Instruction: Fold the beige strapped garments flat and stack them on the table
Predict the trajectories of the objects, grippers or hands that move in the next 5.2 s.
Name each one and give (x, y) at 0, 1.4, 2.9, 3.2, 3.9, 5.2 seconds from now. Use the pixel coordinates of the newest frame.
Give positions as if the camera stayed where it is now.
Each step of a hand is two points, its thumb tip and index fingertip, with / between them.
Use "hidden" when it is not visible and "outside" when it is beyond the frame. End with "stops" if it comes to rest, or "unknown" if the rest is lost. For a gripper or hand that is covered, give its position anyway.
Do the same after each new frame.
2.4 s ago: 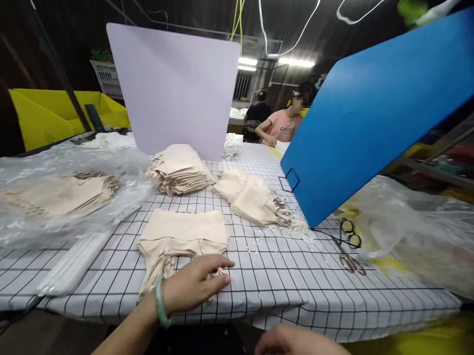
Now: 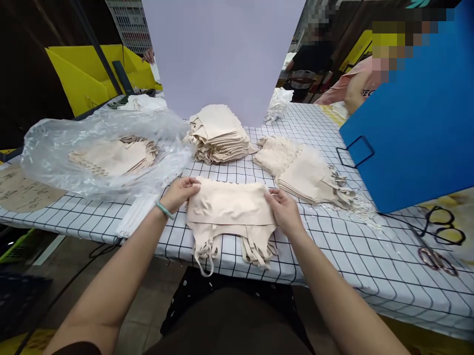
beige strapped garment: (230, 207) (232, 196) (212, 192) stops
beige strapped garment: hidden hidden (316, 170) (314, 171) outside (327, 222)
left hand: (204, 189)/(199, 185) (219, 192)/(218, 179) (313, 166)/(309, 154) (308, 187)/(308, 176) (345, 147)/(345, 145) (291, 195)/(291, 193)
right hand: (266, 190)/(269, 193) (247, 195)/(248, 184) (318, 147)/(314, 141) (310, 150)/(309, 147) outside (371, 223)/(376, 229)

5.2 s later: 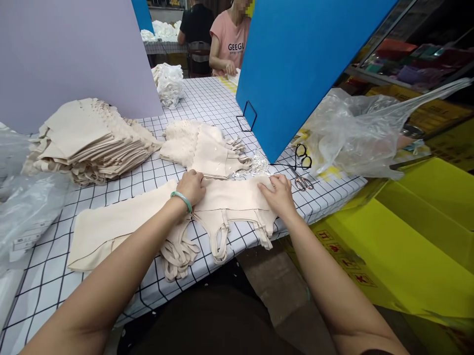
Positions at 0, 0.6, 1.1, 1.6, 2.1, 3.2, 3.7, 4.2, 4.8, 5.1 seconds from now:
beige strapped garment: (233, 199) (222, 226) (222, 226) (222, 226) (222, 226) (233, 207) (243, 204) hidden (97, 254) (104, 243)
beige strapped garment: hidden (265, 186) hidden (101, 245) (123, 232) (104, 231) (104, 231) hidden hidden hidden
left hand: (201, 188)/(202, 185) (204, 195)/(205, 192) outside (52, 247)/(58, 243) (78, 238)/(77, 233) (209, 194)/(200, 184) (213, 201)/(212, 196) unknown
right hand: (261, 185)/(265, 187) (306, 149)/(309, 136) unknown

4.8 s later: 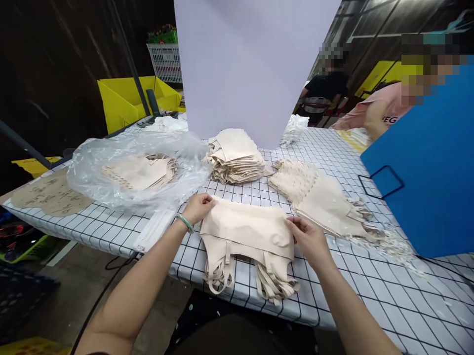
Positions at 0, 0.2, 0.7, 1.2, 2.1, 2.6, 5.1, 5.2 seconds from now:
stack of beige strapped garments: (244, 250) (244, 250) (246, 234) (245, 232) (253, 240) (171, 87) (176, 162) (176, 162)
clear plastic bag: (137, 170) (137, 170) (137, 170) (137, 170) (137, 170) (137, 170) (156, 156) (156, 156)
left hand: (216, 204)/(214, 207) (216, 197)/(214, 201) (221, 215)/(208, 208) (223, 219)/(217, 208) (224, 220)/(220, 203) (137, 95)/(130, 80) (188, 165)/(184, 157) (189, 165)/(184, 157)
right hand: (285, 219)/(285, 222) (287, 212)/(287, 216) (271, 220)/(284, 220) (265, 221)/(274, 222) (278, 225)/(277, 222) (216, 86)/(220, 74) (189, 145)/(193, 150) (185, 146)/(191, 150)

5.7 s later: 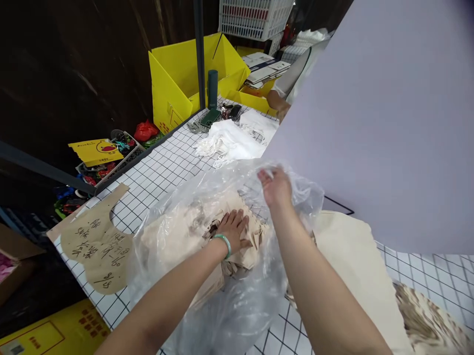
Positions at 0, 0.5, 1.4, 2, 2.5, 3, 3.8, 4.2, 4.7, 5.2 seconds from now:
stack of beige strapped garments: (236, 222) (244, 227) (233, 223) (243, 219) (244, 226) stops
clear plastic bag: (222, 251) (223, 270) stops
stack of beige strapped garments: (181, 247) (181, 247) (181, 247) (181, 247) (181, 247) (196, 263) (196, 264) (199, 268) (202, 265) (202, 265)
left hand: (250, 239)/(247, 218) (196, 203)/(197, 199) (206, 229)/(208, 230) (230, 214)/(228, 197) (227, 207)/(226, 194) (186, 214)/(182, 214) (177, 241)/(187, 207) (176, 244)/(190, 209) (234, 213)/(228, 197) outside
right hand: (263, 172)/(263, 171) (208, 222)/(205, 206) (236, 229)/(237, 214) (226, 246)/(228, 226) (243, 251)/(244, 237) (205, 278)/(214, 272) (199, 272)/(204, 271) (205, 287)/(208, 282) (236, 233)/(246, 220) outside

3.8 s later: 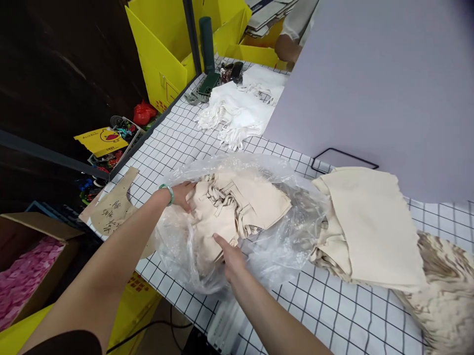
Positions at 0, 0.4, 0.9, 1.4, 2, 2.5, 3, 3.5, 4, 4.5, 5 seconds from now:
bundle of beige strapped garments: hidden hidden outside outside outside outside outside outside hidden (393, 353) (331, 313)
left hand: (190, 211)/(196, 181) (190, 214)/(199, 182) (242, 181)/(235, 166) (421, 328)/(461, 327) outside outside outside outside outside (342, 305)/(329, 287) (314, 310)/(317, 289)
right hand: (215, 234)/(219, 234) (221, 246)/(223, 242) (246, 199)/(255, 186) (393, 343)/(389, 326) outside outside outside outside unknown

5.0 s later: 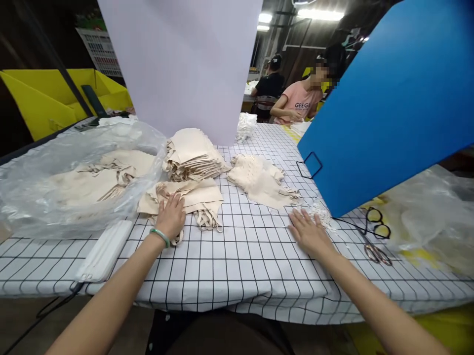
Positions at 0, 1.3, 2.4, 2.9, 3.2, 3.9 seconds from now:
beige strapped garment: hidden (203, 190) (238, 186) (223, 252) stops
left hand: (183, 211)/(184, 199) (196, 188)/(196, 175) (169, 208)/(166, 197) (183, 241)/(178, 244) (175, 241)/(182, 230) (248, 254)/(249, 233)
right hand: (290, 225)/(289, 216) (211, 183)/(214, 181) (309, 175)/(326, 160) (264, 258)/(267, 238) (307, 243)/(314, 229) (267, 312)/(265, 315)

